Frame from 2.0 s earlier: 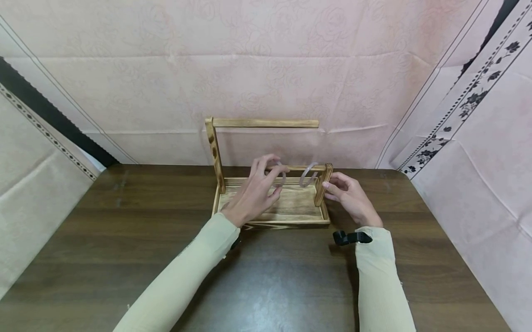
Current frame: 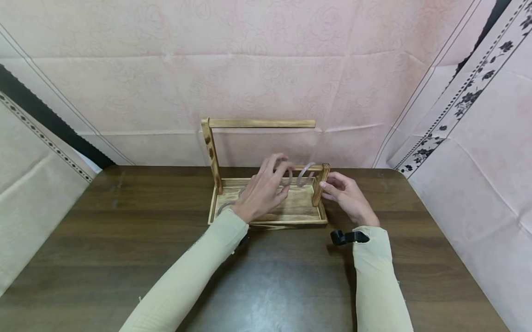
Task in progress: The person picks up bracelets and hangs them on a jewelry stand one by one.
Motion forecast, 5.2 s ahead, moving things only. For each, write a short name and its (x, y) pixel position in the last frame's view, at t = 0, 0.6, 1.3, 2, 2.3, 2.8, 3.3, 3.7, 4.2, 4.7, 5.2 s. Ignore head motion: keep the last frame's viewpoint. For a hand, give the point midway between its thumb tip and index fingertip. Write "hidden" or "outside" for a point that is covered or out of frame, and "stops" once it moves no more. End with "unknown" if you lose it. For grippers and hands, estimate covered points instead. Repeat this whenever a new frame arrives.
left hand: (289, 177) (288, 178) (273, 178) (221, 164) (204, 155) (212, 159) (218, 168) stops
right hand: (318, 181) (319, 181) (319, 181) (319, 181) (319, 181) (318, 181) (320, 180) (322, 177) (324, 178) (317, 193) (304, 207)

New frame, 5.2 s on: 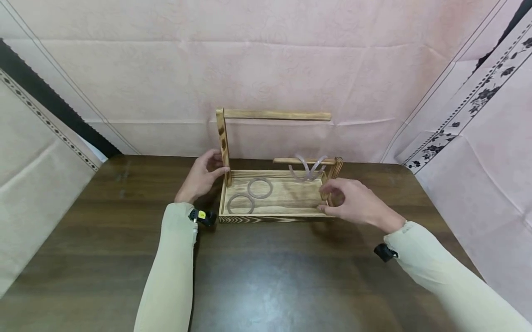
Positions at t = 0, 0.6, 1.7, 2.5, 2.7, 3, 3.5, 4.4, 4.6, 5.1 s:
right hand: (316, 201) (300, 209) (272, 210) (257, 205) (256, 203) (253, 203) (245, 204) (242, 202) (239, 204) (236, 208)

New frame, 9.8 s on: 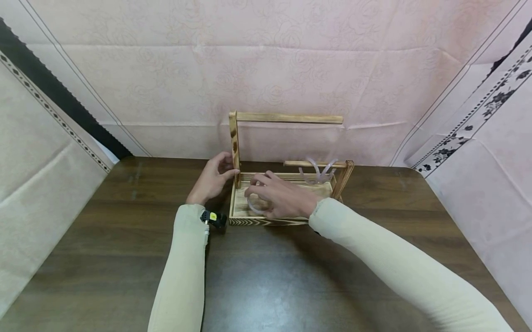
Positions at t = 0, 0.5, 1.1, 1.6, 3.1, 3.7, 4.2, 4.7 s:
translucent pale pink bangle: (259, 203) (259, 203) (263, 198) (269, 192) (283, 180) (288, 173) (293, 167) (299, 161)
right hand: (253, 207) (253, 209) (255, 201) (261, 197) (276, 183) (281, 175) (286, 170) (292, 163)

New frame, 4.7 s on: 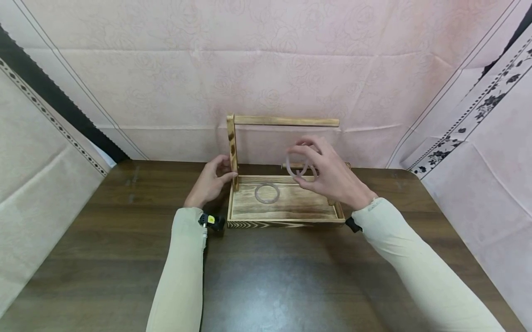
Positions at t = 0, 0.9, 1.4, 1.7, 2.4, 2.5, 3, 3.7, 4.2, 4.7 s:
translucent pale pink bangle: (297, 163) (309, 156) (317, 154) (320, 152) (327, 147) (327, 146) (333, 143) (335, 139) (334, 135) (330, 132)
right hand: (289, 165) (301, 156) (308, 153) (311, 151) (319, 145) (320, 144) (326, 142) (328, 137) (327, 134) (325, 131)

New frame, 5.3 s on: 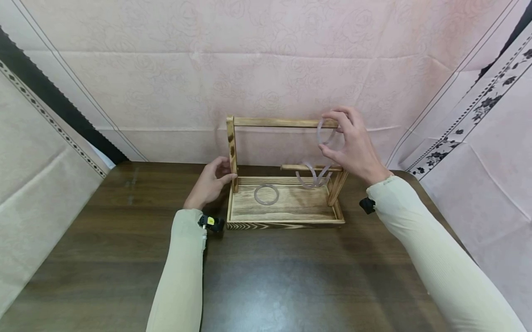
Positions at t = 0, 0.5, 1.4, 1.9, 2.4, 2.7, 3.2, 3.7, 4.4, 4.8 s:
translucent pale pink bangle: (327, 132) (321, 132) (315, 132) (310, 133) (306, 133) (303, 133) (298, 134) (293, 135) (289, 135) (287, 135)
right hand: (321, 132) (316, 132) (308, 132) (304, 133) (299, 132) (296, 133) (291, 136) (286, 136) (281, 136) (279, 136)

